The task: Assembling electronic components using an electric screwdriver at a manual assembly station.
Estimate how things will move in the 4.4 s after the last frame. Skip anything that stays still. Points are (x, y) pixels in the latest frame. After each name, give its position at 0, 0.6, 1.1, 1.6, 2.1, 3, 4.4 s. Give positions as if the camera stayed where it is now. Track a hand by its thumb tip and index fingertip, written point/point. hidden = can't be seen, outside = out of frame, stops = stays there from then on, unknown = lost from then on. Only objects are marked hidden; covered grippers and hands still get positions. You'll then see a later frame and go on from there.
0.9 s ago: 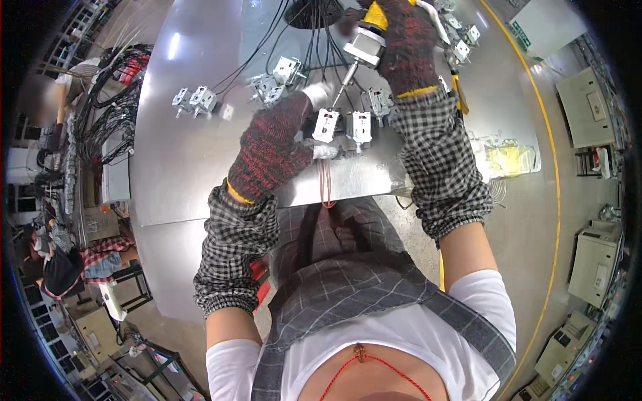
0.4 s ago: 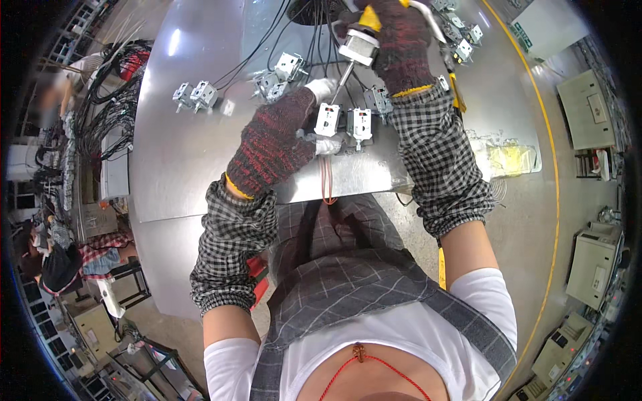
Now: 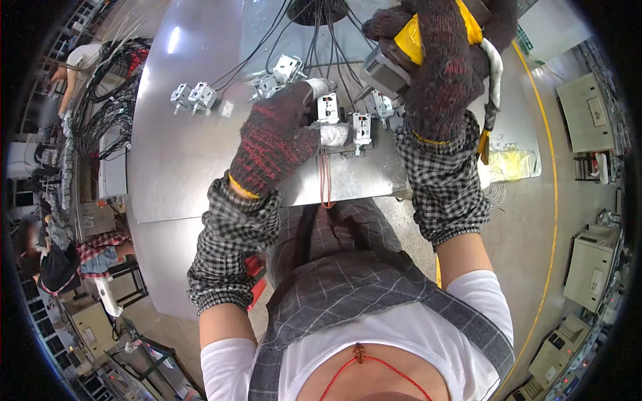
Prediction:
yellow electric screwdriver: (411, 48) (413, 53) (409, 44) (411, 47) (388, 33) (410, 15) (414, 52)
small metal thermostat switch with wire: (327, 108) (335, 111) (335, 111) (335, 111) (356, 108) (380, 111) hidden
small metal thermostat switch with wire: (361, 128) (361, 128) (361, 128) (361, 128) (382, 105) (397, 106) hidden
small metal thermostat switch with wire: (284, 105) (297, 127) (301, 145) (307, 133) (325, 124) (322, 111) (334, 113)
small metal thermostat switch with wire: (266, 87) (266, 87) (266, 87) (266, 87) (266, 87) hidden (290, 133)
left hand: (336, 133)/(327, 89) (337, 134)/(314, 82) (307, 144)/(299, 112) (320, 163)/(315, 122) (326, 145)/(329, 93) (325, 132)/(318, 85) (314, 148)/(289, 102)
right hand: outside (433, 54)/(406, 31) (431, 43)/(430, 4) (396, 39)/outside outside outside (401, 43)/(345, 33)

